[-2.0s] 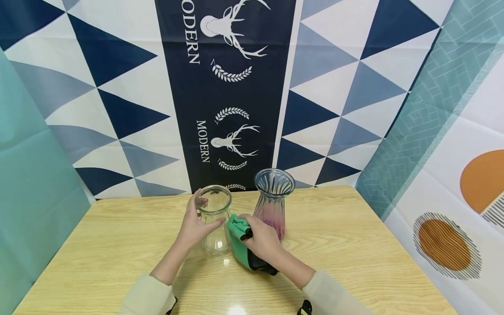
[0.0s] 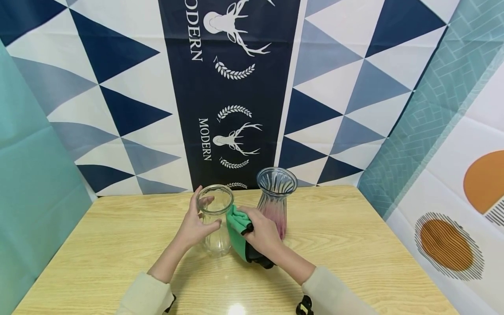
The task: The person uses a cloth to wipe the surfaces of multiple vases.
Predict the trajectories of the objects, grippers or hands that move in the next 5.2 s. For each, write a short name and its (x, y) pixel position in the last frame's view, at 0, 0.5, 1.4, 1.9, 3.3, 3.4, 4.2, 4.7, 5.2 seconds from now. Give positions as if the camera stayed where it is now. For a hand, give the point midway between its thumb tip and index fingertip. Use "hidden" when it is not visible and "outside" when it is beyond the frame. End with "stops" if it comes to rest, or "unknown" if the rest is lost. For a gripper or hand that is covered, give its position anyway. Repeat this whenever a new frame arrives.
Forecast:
green and black cloth: (239, 233) (241, 241) (239, 231) (242, 243) (242, 241) (242, 241) (239, 231) (242, 242) (243, 232)
right hand: (248, 220) (250, 230) (249, 218) (250, 231) (248, 229) (249, 230) (247, 218) (247, 230) (250, 219)

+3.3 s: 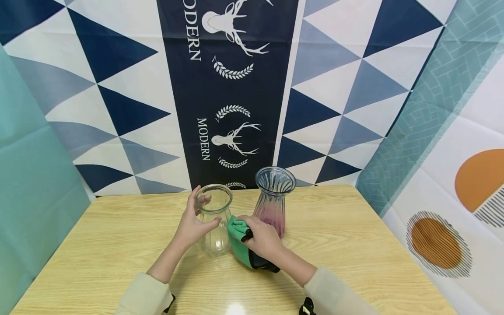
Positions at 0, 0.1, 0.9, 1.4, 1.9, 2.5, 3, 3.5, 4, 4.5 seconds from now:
green and black cloth: (240, 241) (240, 241) (238, 231) (240, 241) (241, 232) (237, 231) (239, 241) (239, 232) (236, 232) (237, 238)
right hand: (247, 229) (247, 229) (245, 218) (246, 229) (248, 218) (245, 217) (244, 230) (248, 219) (243, 220) (244, 226)

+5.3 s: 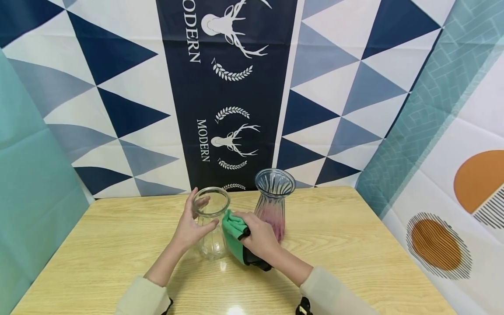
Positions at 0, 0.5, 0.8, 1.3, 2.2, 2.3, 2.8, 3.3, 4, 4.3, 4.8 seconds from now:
right hand: (244, 225) (245, 232) (245, 230) (244, 222) (243, 232) (243, 230) (239, 223) (238, 228) (238, 222) (240, 218) (240, 214)

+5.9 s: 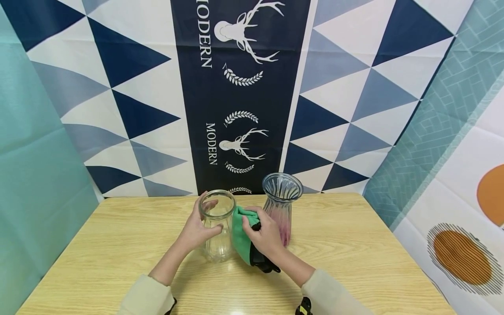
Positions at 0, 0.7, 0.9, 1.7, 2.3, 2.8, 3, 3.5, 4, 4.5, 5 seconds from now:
green and black cloth: (245, 237) (242, 245) (244, 240) (243, 241) (243, 243) (245, 248) (246, 241) (241, 239) (244, 249) (242, 238) (243, 249)
right hand: (252, 214) (248, 225) (249, 219) (247, 219) (247, 224) (248, 229) (249, 222) (245, 221) (246, 231) (245, 219) (246, 230)

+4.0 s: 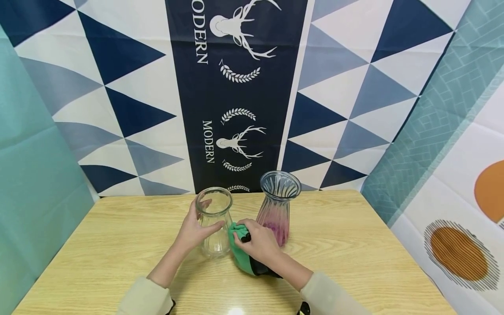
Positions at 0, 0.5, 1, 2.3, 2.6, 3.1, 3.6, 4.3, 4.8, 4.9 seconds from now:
green and black cloth: (242, 249) (240, 238) (241, 248) (243, 246) (240, 237) (242, 248) (244, 240) (244, 247) (244, 243) (244, 240)
right hand: (244, 230) (243, 219) (244, 229) (246, 226) (244, 218) (245, 230) (247, 219) (247, 226) (248, 222) (248, 219)

